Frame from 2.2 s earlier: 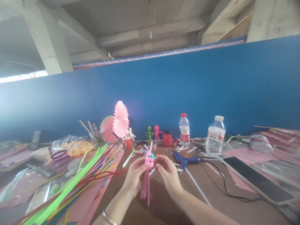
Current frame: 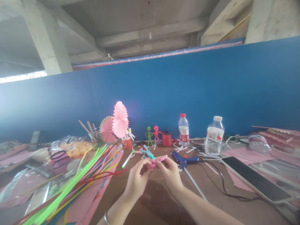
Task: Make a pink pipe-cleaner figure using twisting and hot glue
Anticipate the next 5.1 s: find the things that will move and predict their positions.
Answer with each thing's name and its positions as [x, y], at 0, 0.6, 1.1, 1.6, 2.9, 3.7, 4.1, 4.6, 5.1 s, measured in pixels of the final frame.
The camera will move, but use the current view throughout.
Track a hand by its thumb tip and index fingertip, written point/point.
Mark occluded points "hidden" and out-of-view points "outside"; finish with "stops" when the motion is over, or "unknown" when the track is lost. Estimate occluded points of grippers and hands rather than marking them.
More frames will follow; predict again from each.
left hand: [153, 168]/[154, 167] [152, 169]/[152, 168] [148, 172]/[152, 172] [150, 172]/[150, 167] [151, 169]/[152, 165] [151, 168]/[152, 165] [149, 169]/[153, 165] [152, 169]/[150, 165] [152, 169]/[151, 166]
right hand: [157, 160]/[156, 162] [156, 164]/[156, 166] [152, 172]/[153, 168] [154, 171]/[155, 166] [154, 164]/[154, 164] [152, 166]/[151, 162] [153, 165]/[151, 163] [152, 168]/[151, 163] [152, 168]/[151, 163]

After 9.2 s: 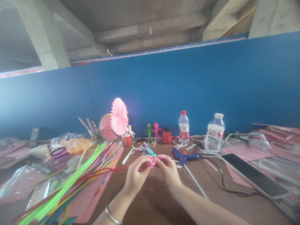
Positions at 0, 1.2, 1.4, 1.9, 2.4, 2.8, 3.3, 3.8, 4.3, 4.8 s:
left hand: [151, 166]/[153, 163] [149, 159]/[150, 161] [150, 160]/[150, 164] [152, 163]/[151, 164] [154, 166]/[156, 166] [154, 164]/[157, 168] [154, 165]/[153, 171] [153, 165]/[153, 167] [153, 167]/[154, 163] [153, 167]/[152, 167]

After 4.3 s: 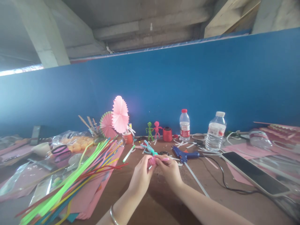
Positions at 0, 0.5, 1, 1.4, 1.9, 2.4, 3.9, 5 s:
left hand: [154, 164]/[154, 161] [154, 164]/[153, 165] [154, 164]/[154, 163] [155, 163]/[154, 162] [153, 162]/[153, 158] [153, 163]/[154, 156] [151, 158]/[156, 157] [152, 158]/[156, 157]

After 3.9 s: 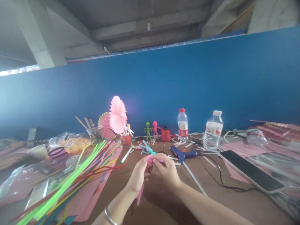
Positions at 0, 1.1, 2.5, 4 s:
right hand: [154, 160]/[151, 160] [156, 163]/[152, 164] [154, 165]/[151, 157] [155, 166]/[152, 161]

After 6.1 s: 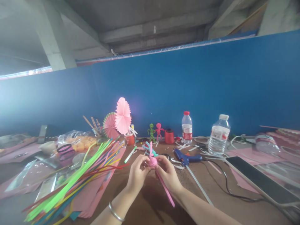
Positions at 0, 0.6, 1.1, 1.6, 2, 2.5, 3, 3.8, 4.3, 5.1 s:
left hand: [154, 166]/[150, 164] [155, 166]/[153, 165] [154, 168]/[155, 165] [154, 167]/[155, 165] [155, 169]/[157, 166] [156, 170]/[155, 170] [156, 170]/[157, 169] [156, 166]/[159, 167] [156, 166]/[157, 170] [154, 165]/[156, 165]

